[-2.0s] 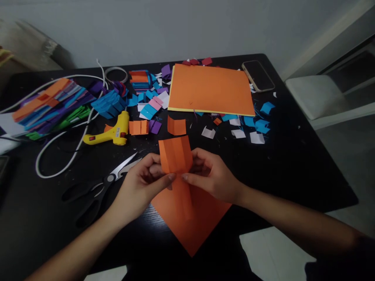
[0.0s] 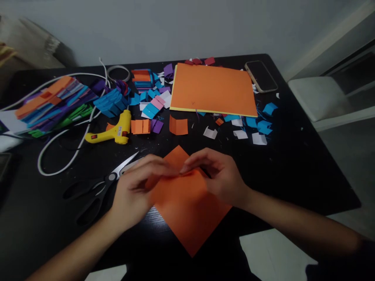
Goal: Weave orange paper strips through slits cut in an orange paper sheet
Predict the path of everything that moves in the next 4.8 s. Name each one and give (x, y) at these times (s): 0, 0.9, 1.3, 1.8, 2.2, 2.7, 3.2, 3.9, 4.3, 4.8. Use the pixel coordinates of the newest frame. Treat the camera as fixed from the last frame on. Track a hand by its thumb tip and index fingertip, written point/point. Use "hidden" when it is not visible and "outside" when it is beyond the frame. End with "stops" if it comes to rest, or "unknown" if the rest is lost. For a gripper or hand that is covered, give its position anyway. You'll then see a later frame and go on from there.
folded orange paper strip: (180, 186) (178, 168) (174, 171) (173, 173) (174, 174) (173, 171) (173, 172) (174, 172) (173, 176) (171, 173)
left hand: (174, 180)/(177, 177) (177, 170)/(173, 176) (178, 171)/(179, 177) (177, 173)/(176, 181) (178, 174)/(177, 181) (178, 174)/(181, 174) (178, 176)/(181, 174) (178, 175)/(179, 178) (178, 177)/(179, 177) (178, 174)/(181, 171)
right hand: (184, 181)/(186, 165) (177, 182)/(184, 179) (177, 186)/(179, 180) (176, 187)/(177, 179) (176, 187)/(177, 182) (180, 177)/(182, 178) (186, 170)/(185, 177) (183, 177)/(185, 183) stops

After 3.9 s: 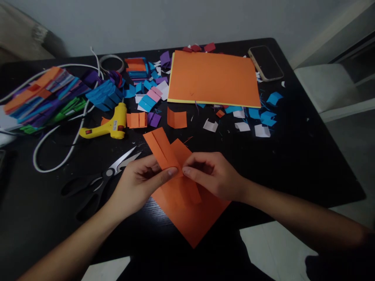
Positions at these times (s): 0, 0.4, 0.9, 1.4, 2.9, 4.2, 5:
folded orange paper strip: (173, 166) (171, 171) (169, 168) (170, 168) (178, 162) (183, 161) (180, 164)
left hand: (177, 170)/(178, 172) (177, 172)/(178, 171) (177, 169)/(179, 165) (178, 172)/(184, 165) (177, 168)/(176, 178) (179, 173)/(180, 176) (172, 171)/(171, 180)
right hand: (182, 171)/(184, 178) (182, 171)/(184, 181) (182, 174)/(184, 180) (182, 173)/(184, 181) (177, 173)/(191, 176) (177, 169)/(180, 173) (178, 170)/(190, 177)

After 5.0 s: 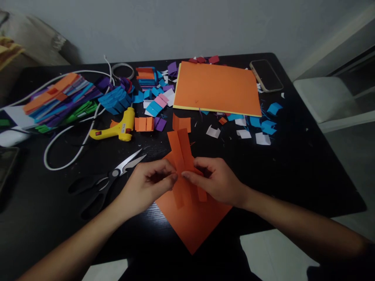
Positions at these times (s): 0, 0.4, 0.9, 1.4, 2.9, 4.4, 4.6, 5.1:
folded orange paper strip: (184, 167) (185, 167) (181, 162) (178, 158) (177, 168) (174, 176) (171, 177) (184, 165)
left hand: (176, 174)/(175, 182) (180, 172)/(178, 176) (177, 168)/(175, 174) (171, 168)/(171, 170) (166, 158)/(172, 161) (176, 167)/(166, 176) (162, 149)/(169, 165) (182, 173)/(176, 168)
right hand: (182, 173)/(193, 181) (181, 175)/(190, 182) (187, 167)/(187, 176) (187, 166)/(187, 168) (187, 171)/(189, 168) (179, 186)/(184, 188) (180, 185)/(184, 183) (188, 168)/(191, 151)

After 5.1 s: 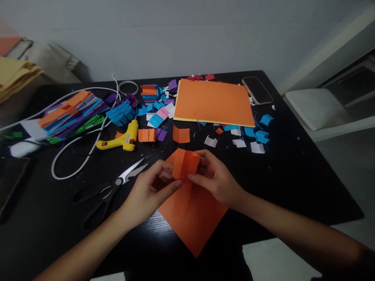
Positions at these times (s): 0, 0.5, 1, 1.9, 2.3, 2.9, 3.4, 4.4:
folded orange paper strip: (184, 173) (185, 172) (185, 179) (178, 188) (174, 194) (177, 194) (177, 201) (183, 184)
left hand: (182, 181)/(177, 176) (179, 178)/(175, 174) (177, 182)/(175, 181) (176, 185)/(175, 187) (180, 181)/(179, 189) (182, 187)/(177, 199) (182, 193)/(177, 203) (183, 180)/(180, 184)
right hand: (188, 176)/(190, 160) (187, 175)/(186, 168) (188, 176)/(189, 174) (193, 174)/(186, 177) (195, 177)/(185, 185) (184, 186)/(186, 170) (184, 188)/(188, 173) (182, 185)/(186, 177)

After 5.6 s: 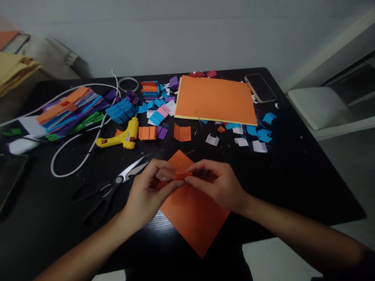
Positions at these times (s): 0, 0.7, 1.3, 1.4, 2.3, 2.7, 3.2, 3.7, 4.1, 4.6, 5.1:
left hand: (181, 181)/(173, 173) (181, 180)/(182, 171) (179, 178)/(182, 177) (180, 179)/(182, 177) (179, 178)/(181, 178) (181, 180)/(183, 180) (179, 180)/(183, 181) (176, 174)/(177, 180) (174, 173)/(177, 184) (181, 180)/(178, 183) (183, 179)/(183, 179)
right hand: (185, 182)/(185, 174) (185, 180)/(184, 178) (184, 182)/(183, 176) (184, 182)/(183, 177) (185, 182)/(185, 179) (186, 177)/(185, 179) (187, 177)/(186, 180) (192, 179)/(182, 171) (186, 176)/(183, 173) (183, 183)/(185, 180) (184, 181)/(183, 179)

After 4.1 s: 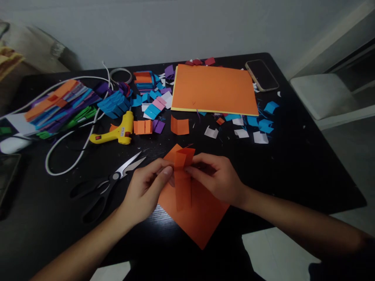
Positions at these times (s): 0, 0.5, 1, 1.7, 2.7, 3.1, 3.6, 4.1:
folded orange paper strip: (182, 176) (183, 178) (182, 179) (186, 172) (182, 173) (186, 180) (187, 183) (189, 184)
left hand: (172, 167)/(175, 179) (179, 174)/(176, 177) (181, 173)/(181, 174) (178, 176)/(181, 175) (178, 174)/(189, 172) (174, 177)/(193, 169) (175, 179)/(195, 169) (172, 178)/(189, 169)
right hand: (184, 170)/(181, 167) (181, 178)/(183, 174) (182, 176)/(181, 173) (181, 176)/(183, 171) (180, 177)/(183, 176) (181, 175)/(182, 174) (182, 175)/(181, 171) (189, 170)/(182, 168)

